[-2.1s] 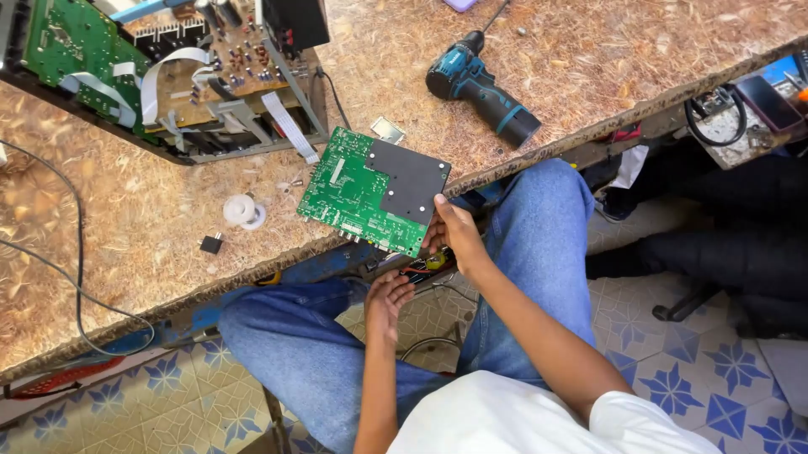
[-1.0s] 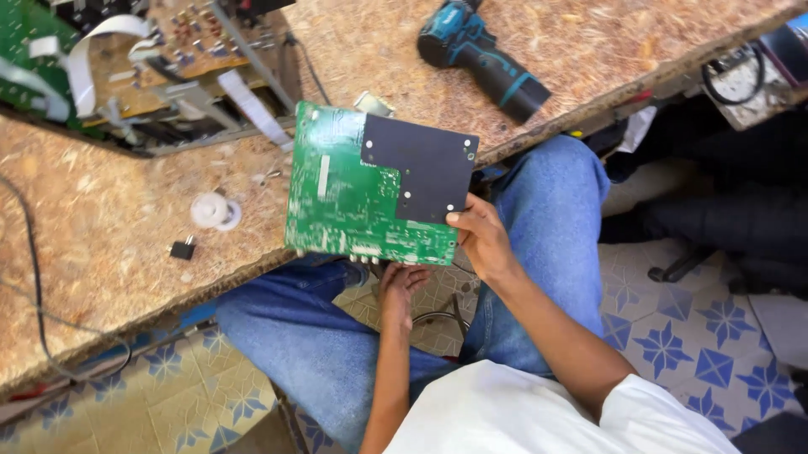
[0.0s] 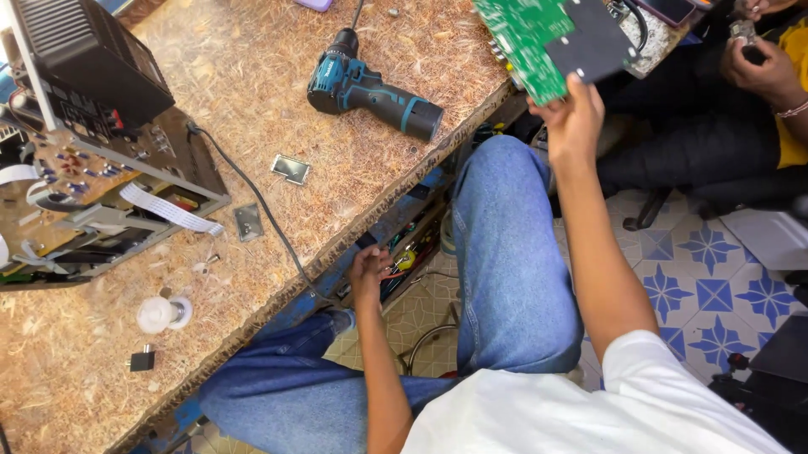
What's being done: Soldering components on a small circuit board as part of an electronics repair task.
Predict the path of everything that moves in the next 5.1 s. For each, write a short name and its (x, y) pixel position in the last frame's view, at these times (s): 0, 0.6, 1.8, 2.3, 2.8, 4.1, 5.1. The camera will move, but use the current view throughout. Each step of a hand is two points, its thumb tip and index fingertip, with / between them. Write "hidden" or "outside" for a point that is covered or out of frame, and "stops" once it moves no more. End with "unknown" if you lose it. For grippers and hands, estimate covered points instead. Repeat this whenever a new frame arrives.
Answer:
green circuit board with black plate: (555, 28) (517, 7) (513, 0) stops
left hand: (375, 251)/(377, 248) (383, 254)/(386, 249) (409, 258)/(413, 251) (411, 257)/(414, 251) (413, 254)/(415, 252) stops
right hand: (568, 77)/(565, 75) (560, 30)/(544, 74) outside outside outside (377, 0)/(358, 1) (294, 99)/(310, 64)

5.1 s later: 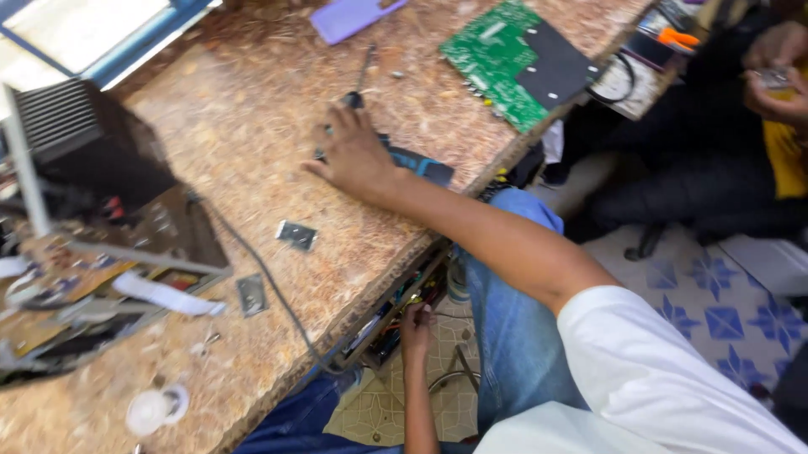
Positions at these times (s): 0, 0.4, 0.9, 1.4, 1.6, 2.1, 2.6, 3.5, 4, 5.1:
left hand: (427, 306)/(428, 304) (427, 307)/(427, 303) (377, 311)/(389, 300) (376, 328)/(378, 316) (378, 330)/(378, 316) (381, 331)/(380, 315) (382, 331)/(381, 315) (385, 314)/(392, 310) stops
right hand: (302, 170)/(317, 135) (312, 140)/(320, 107) (378, 154)/(370, 150) (386, 144)/(365, 153) (382, 146)/(364, 159) (367, 162)/(351, 182) (363, 166)/(348, 189) (572, 166)/(581, 132) (470, 176)/(468, 176) (466, 178)/(465, 177)

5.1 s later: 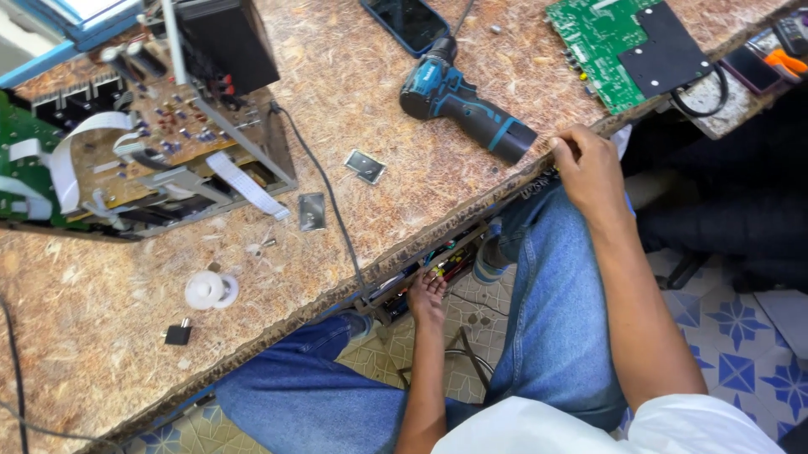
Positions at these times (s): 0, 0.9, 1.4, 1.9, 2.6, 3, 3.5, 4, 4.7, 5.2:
right hand: (552, 142)/(550, 141) (607, 182)/(593, 167) (611, 209)/(611, 174) (715, 249)/(687, 249) (669, 337)/(634, 346) (717, 255)/(677, 243) (613, 194)/(618, 170) (600, 196)/(591, 183) stops

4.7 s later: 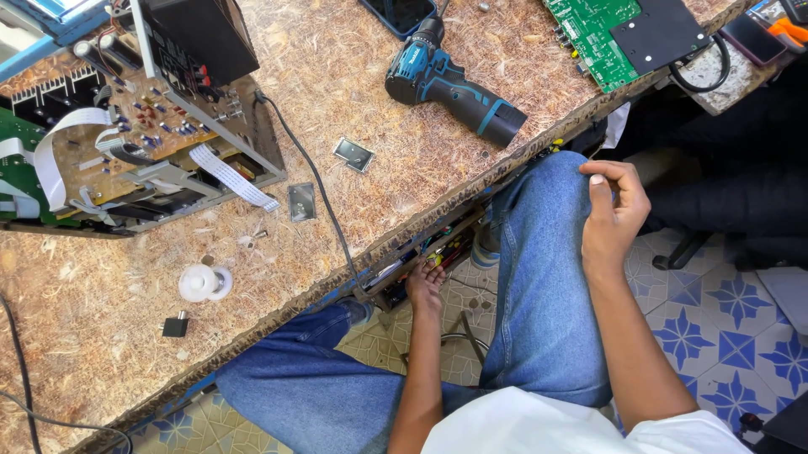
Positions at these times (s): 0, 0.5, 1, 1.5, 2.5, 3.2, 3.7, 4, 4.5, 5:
small metal tuner module: outside outside outside (791, 175) (799, 129) (284, 252) (269, 212) stops
left hand: (420, 261)/(425, 258) (421, 261)/(424, 257) (420, 261)/(426, 258) (421, 263)/(426, 259) (435, 276)/(435, 264) (292, 244)/(303, 221) (306, 224)/(323, 208) (299, 222)/(318, 200) stops
right hand: (594, 178)/(583, 168) (593, 178)/(582, 168) (600, 176)/(592, 165) (769, 185)/outside (794, 143)/(805, 125) (347, 232)/(333, 237) (362, 221)/(359, 228) (363, 233)/(360, 218) (369, 228)/(362, 215) (376, 223)/(365, 216)

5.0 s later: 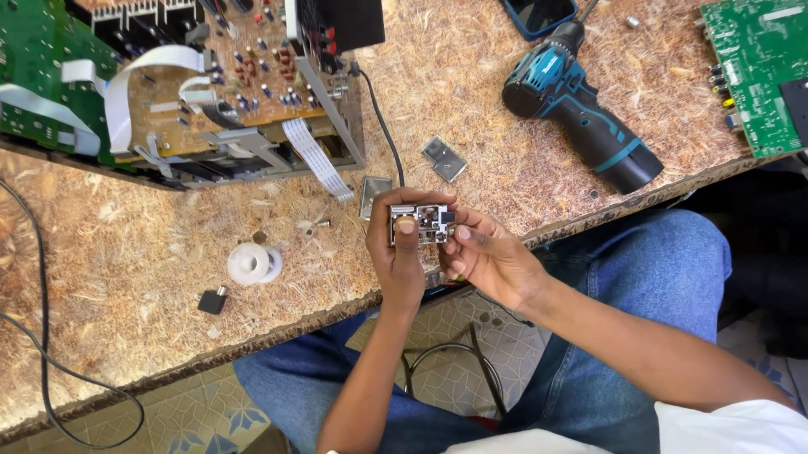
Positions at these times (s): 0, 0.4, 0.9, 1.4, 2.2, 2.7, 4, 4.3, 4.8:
left hand: (399, 218)/(421, 195) (381, 221)/(418, 197) (401, 239)/(430, 203) (401, 244)/(427, 205) (397, 241)/(421, 208) (399, 247)/(422, 214) (391, 244)/(418, 213) (381, 235)/(415, 207) (409, 219)/(432, 181)
right hand: (459, 232)/(447, 221) (466, 237)/(453, 224) (467, 242)/(444, 209) (462, 246)/(444, 216) (459, 248)/(455, 234) (456, 250)/(458, 238) (449, 255)/(450, 242) (444, 255)/(444, 239) (469, 234)/(465, 216)

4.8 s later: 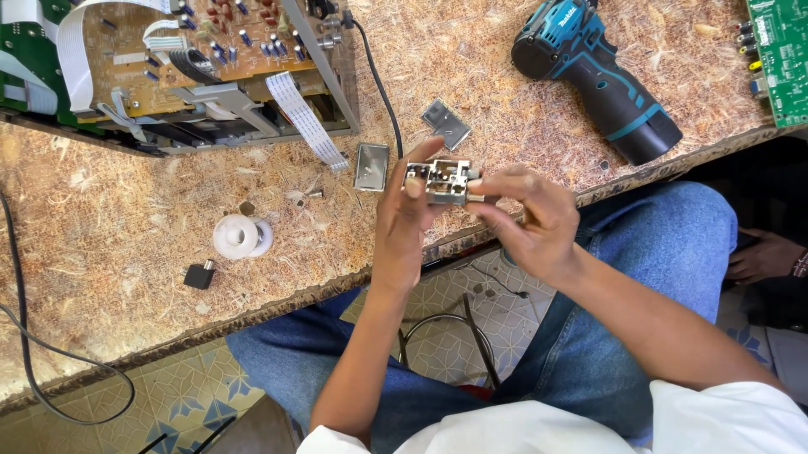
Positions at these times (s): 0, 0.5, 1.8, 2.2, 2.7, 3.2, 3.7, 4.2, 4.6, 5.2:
small metal tuner module: (439, 180) (442, 189) (437, 186) (438, 188) (441, 187) (443, 194) (449, 210) (444, 208) stops
left hand: (416, 187)/(439, 145) (446, 200)/(442, 170) (439, 181)/(444, 169) (440, 181)/(448, 169) (442, 183)/(450, 173) (452, 203)/(454, 181) (480, 228)/(466, 195) (476, 222)/(464, 194) (476, 217)/(466, 191) (475, 219)/(470, 178)
right hand: (478, 204)/(475, 185) (479, 190)/(480, 175) (474, 182)/(471, 160) (474, 181)/(466, 163) (477, 182)/(468, 165) (483, 194)/(478, 177) (504, 201)/(482, 191) (494, 204)/(477, 194) (494, 196)/(476, 188) (492, 195)/(477, 179)

